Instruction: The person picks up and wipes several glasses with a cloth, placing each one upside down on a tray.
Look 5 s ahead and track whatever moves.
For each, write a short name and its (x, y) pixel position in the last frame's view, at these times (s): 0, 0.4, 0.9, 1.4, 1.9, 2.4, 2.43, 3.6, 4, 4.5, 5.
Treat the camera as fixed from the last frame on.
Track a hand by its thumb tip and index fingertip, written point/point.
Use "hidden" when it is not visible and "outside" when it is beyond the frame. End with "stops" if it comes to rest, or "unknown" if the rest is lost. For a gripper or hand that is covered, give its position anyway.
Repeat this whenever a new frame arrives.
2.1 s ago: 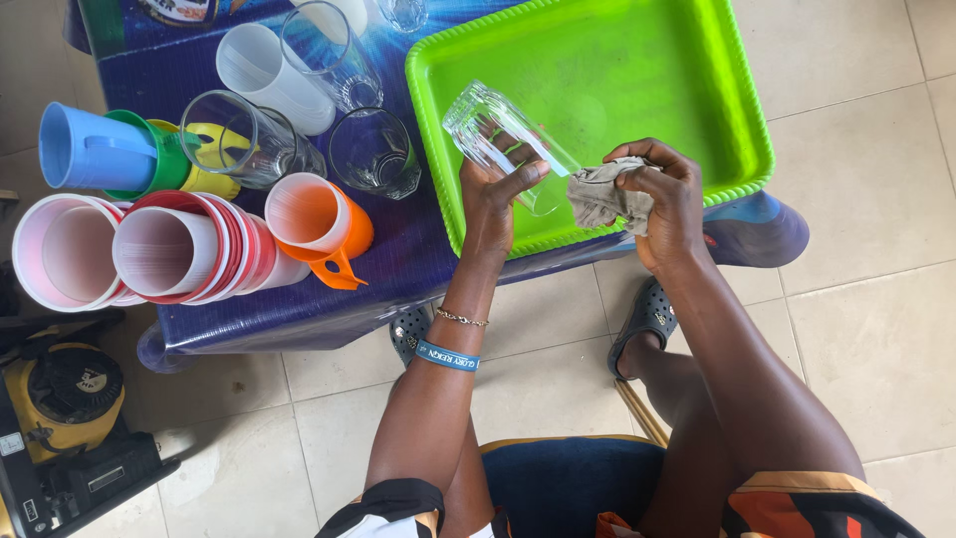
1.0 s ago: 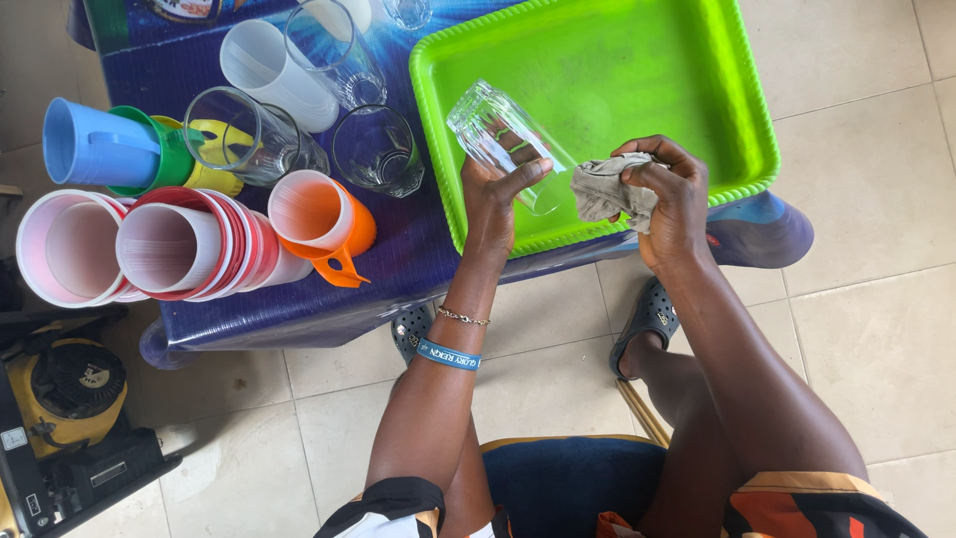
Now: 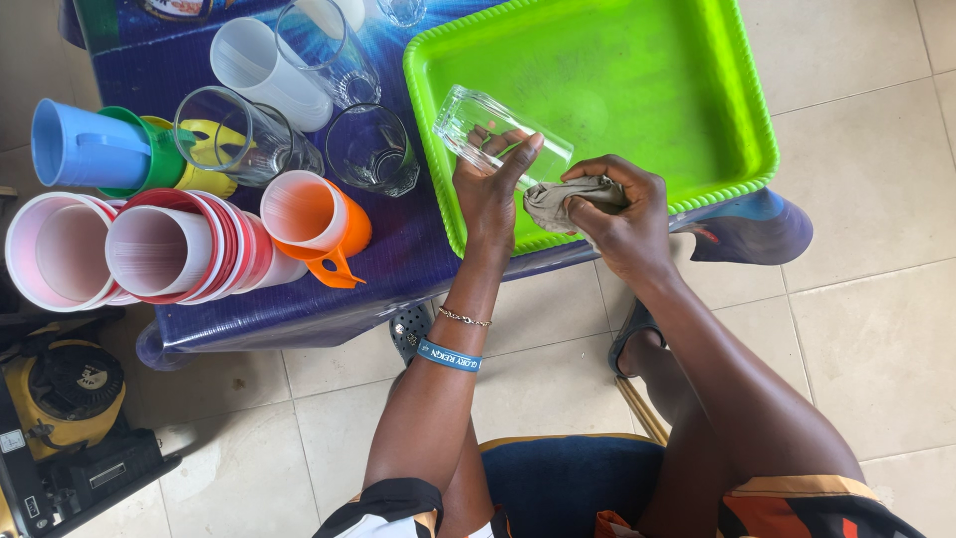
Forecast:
crumpled grey cloth: (566, 203) (564, 205) (577, 199) (601, 189) (600, 192) (580, 187) (577, 187) (576, 255) (611, 195) (602, 192) (611, 199)
left hand: (538, 144)/(495, 118) (521, 142)/(495, 121) (498, 138)/(503, 128) (489, 134)/(504, 133) (484, 135)/(503, 131) (499, 141)/(507, 125) (503, 143)/(509, 126) (501, 150)/(516, 118) (491, 145)/(515, 123) (494, 145)/(520, 120) (523, 162)/(509, 118)
right hand: (570, 203)/(567, 181) (568, 211)/(564, 188) (585, 202)/(579, 181) (612, 186)/(609, 165) (610, 190)/(605, 170) (574, 191)/(582, 168) (570, 191)/(581, 169) (554, 234)/(562, 224) (610, 172)/(623, 159) (595, 171)/(616, 160) (610, 185)/(618, 173)

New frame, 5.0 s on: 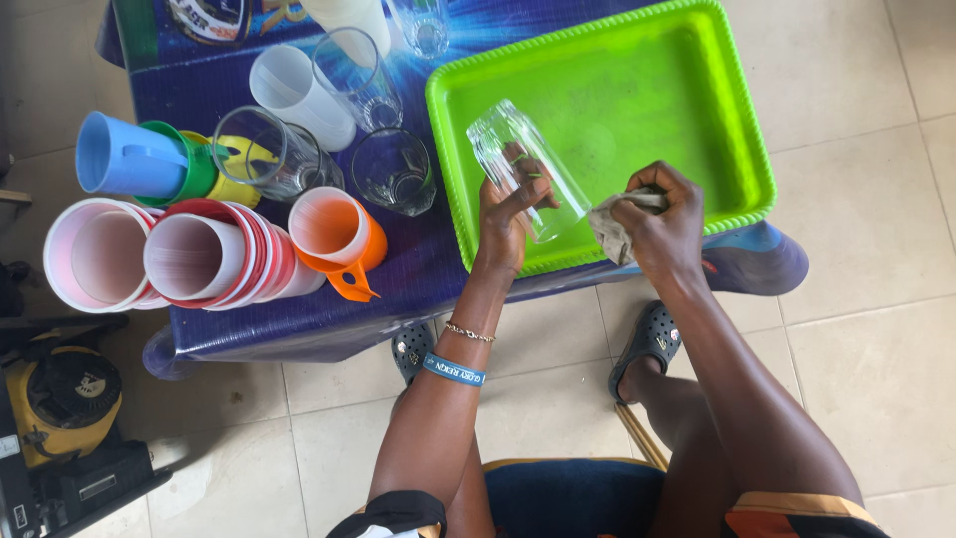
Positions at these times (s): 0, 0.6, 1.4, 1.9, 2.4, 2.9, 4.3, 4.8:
clear drinking glass: (526, 167) (532, 166) (577, 177) (660, 115) (701, 91) (701, 69) (702, 32) (702, 32)
crumpled grey cloth: (620, 223) (625, 211) (614, 203) (676, 158) (708, 135) (705, 113) (650, 166) (595, 217)
left hand: (540, 184)/(526, 144) (575, 186)/(534, 147) (617, 223)/(573, 136) (622, 226)/(580, 148) (630, 260)/(609, 181) (612, 249)/(590, 176) (624, 222)/(586, 136) (594, 210)/(586, 170)
right hand: (620, 210)/(627, 198) (588, 219)/(601, 176) (566, 230)/(588, 166) (614, 157)/(659, 110) (651, 127)/(700, 94) (655, 104)/(715, 68) (626, 179)/(637, 129) (586, 195)/(585, 178)

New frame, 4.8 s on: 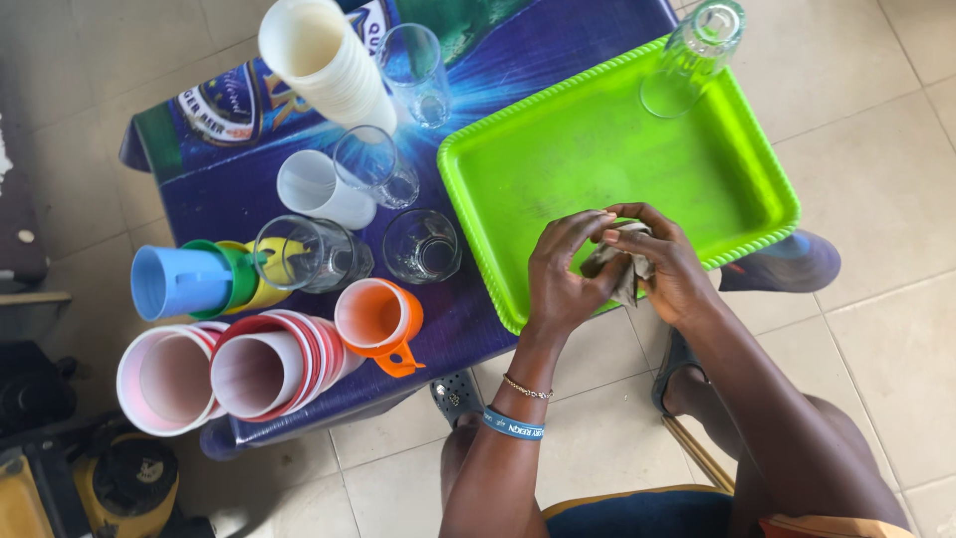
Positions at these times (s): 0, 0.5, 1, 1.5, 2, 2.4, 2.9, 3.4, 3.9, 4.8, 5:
clear drinking glass: (415, 75) (415, 75) (415, 75) (415, 75) (457, 66) (577, 161) (564, 216) (566, 212) (559, 220) (553, 229) (545, 220)
crumpled grey cloth: (623, 257) (588, 238) (573, 214) (536, 222) (492, 94) (630, 216) (632, 266) (685, 239) (647, 247) (617, 283) (624, 294)
left hand: (622, 251)/(611, 215) (582, 235)/(569, 204) (573, 228)/(545, 192) (549, 218)/(528, 193) (556, 215)/(548, 193) (498, 225)/(565, 175) (524, 215)/(559, 192) (559, 212)/(542, 177) (568, 222)/(530, 186) (572, 225)/(522, 191) (577, 223)/(524, 183)
right hand: (611, 234)/(607, 216) (571, 217)/(574, 205) (559, 209)/(553, 179) (458, 121)/(446, 59) (460, 102)/(478, 80) (589, 208)/(611, 196) (600, 266)/(623, 231) (688, 269)/(716, 227) (640, 270)/(649, 233) (610, 292)/(629, 259) (617, 312)/(622, 279)

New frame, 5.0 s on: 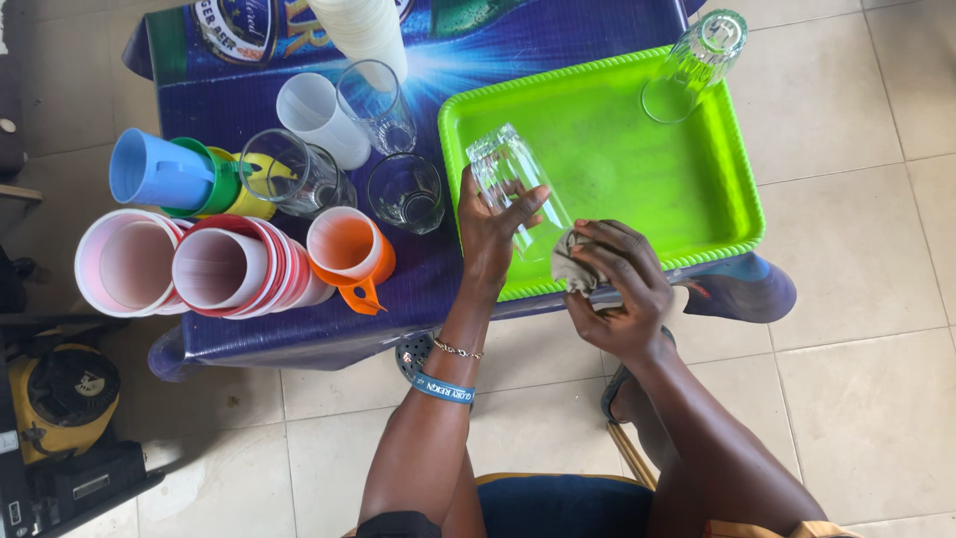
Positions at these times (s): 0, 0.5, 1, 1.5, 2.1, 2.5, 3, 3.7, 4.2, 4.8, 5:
clear drinking glass: (515, 188) (504, 181) (534, 174) (539, 171) (533, 171) (541, 177) (554, 181) (550, 175) (554, 185) stops
crumpled grey cloth: (577, 262) (567, 238) (560, 227) (592, 201) (570, 209) (579, 195) (586, 195) (586, 193) (586, 191) (585, 198) (579, 196)
left hand: (544, 193)/(500, 153) (533, 186)/(492, 153) (546, 173)/(521, 150) (542, 166)/(526, 154) (540, 168)/(519, 148) (546, 172)/(534, 153) (561, 173)/(547, 154) (550, 167)/(543, 151) (553, 182)/(554, 162) (538, 175)/(541, 162) (535, 175)/(542, 167)
right hand: (570, 280)/(575, 244) (561, 249)/(566, 211) (564, 251)/(553, 216) (581, 204)/(592, 173) (542, 234)/(546, 213) (564, 211)/(578, 184) (574, 210)/(579, 188) (570, 211)/(582, 187) (573, 208)/(581, 186) (568, 211)/(580, 188) (566, 216)/(576, 193)

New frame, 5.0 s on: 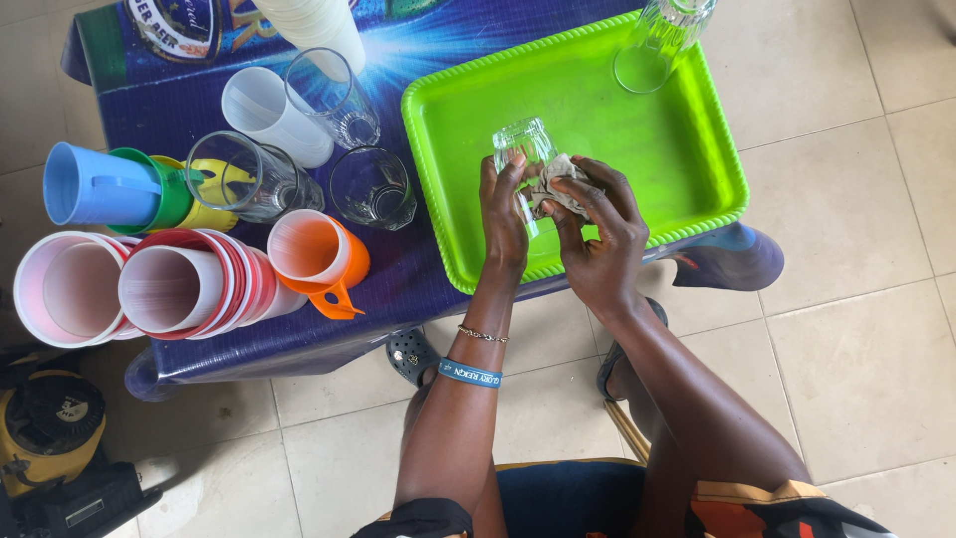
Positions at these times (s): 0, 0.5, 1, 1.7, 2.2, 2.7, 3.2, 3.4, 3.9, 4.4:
clear drinking glass: (530, 179) (544, 190) (547, 193) (543, 197) (541, 193) (551, 203) (543, 201) (546, 201) (538, 197) (529, 193)
crumpled grey cloth: (560, 182) (582, 173) (586, 173) (581, 166) (574, 167) (581, 162) (562, 172) (564, 171) (563, 171) (553, 172)
left hand: (513, 162)/(520, 152) (524, 162)/(543, 152) (543, 162)/(535, 157) (524, 163)/(539, 159) (522, 156)/(544, 151) (519, 161)/(555, 168) (511, 161)/(546, 160) (514, 162)/(549, 160) (501, 156)/(540, 159) (494, 151)/(535, 158)
right hand: (548, 204)/(556, 179) (562, 191)/(575, 162) (568, 185)/(581, 160) (567, 174)/(576, 151) (561, 182)/(572, 156) (565, 173)/(578, 146) (555, 193)/(557, 169) (556, 192)/(558, 167) (556, 187)/(560, 159) (545, 191)/(546, 164)

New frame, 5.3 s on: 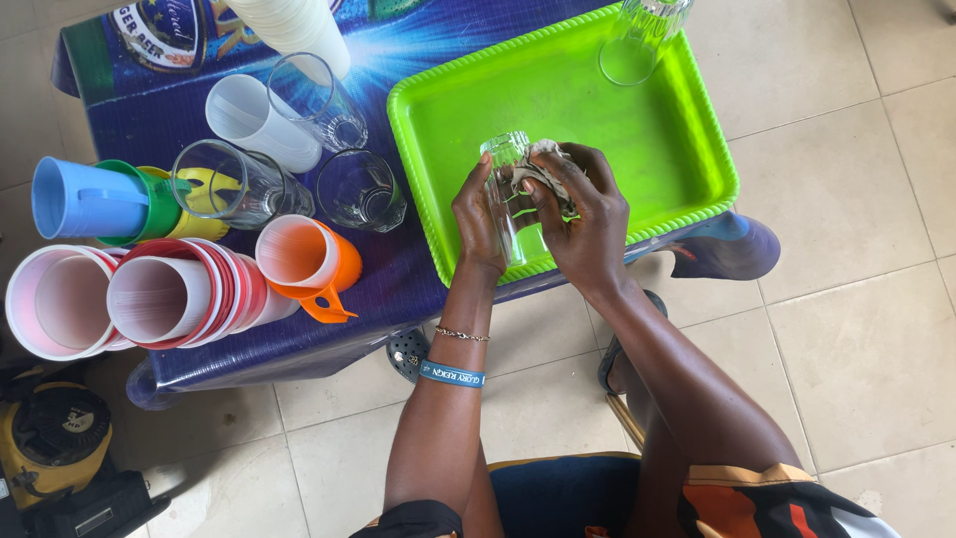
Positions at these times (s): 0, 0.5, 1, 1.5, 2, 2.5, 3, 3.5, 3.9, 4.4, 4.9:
clear drinking glass: (515, 196) (510, 194) (514, 189) (510, 189) (528, 199) (536, 202) (537, 196) (544, 205) (533, 200) (523, 193) (518, 191)
crumpled grey cloth: (542, 172) (537, 172) (552, 172) (545, 172) (542, 170) (568, 166) (559, 173) (581, 163) (567, 166) (549, 172) (551, 175)
left hand: (478, 157)/(519, 167) (482, 156)/(525, 152) (520, 167)/(524, 154) (510, 165)/(505, 147) (515, 172)/(517, 161) (525, 172)/(528, 167) (516, 161)/(541, 152) (542, 174)/(554, 172) (524, 166)/(540, 165) (516, 158)/(533, 153) (511, 157)/(525, 147)
right hand: (531, 182)/(537, 153) (533, 191)/(534, 159) (542, 177)/(548, 147) (541, 184)/(549, 148) (536, 191)/(536, 159) (556, 171)/(568, 138) (551, 190)/(559, 157) (564, 170)/(579, 136) (555, 172)/(568, 139) (539, 188)/(546, 153) (539, 182)/(549, 150)

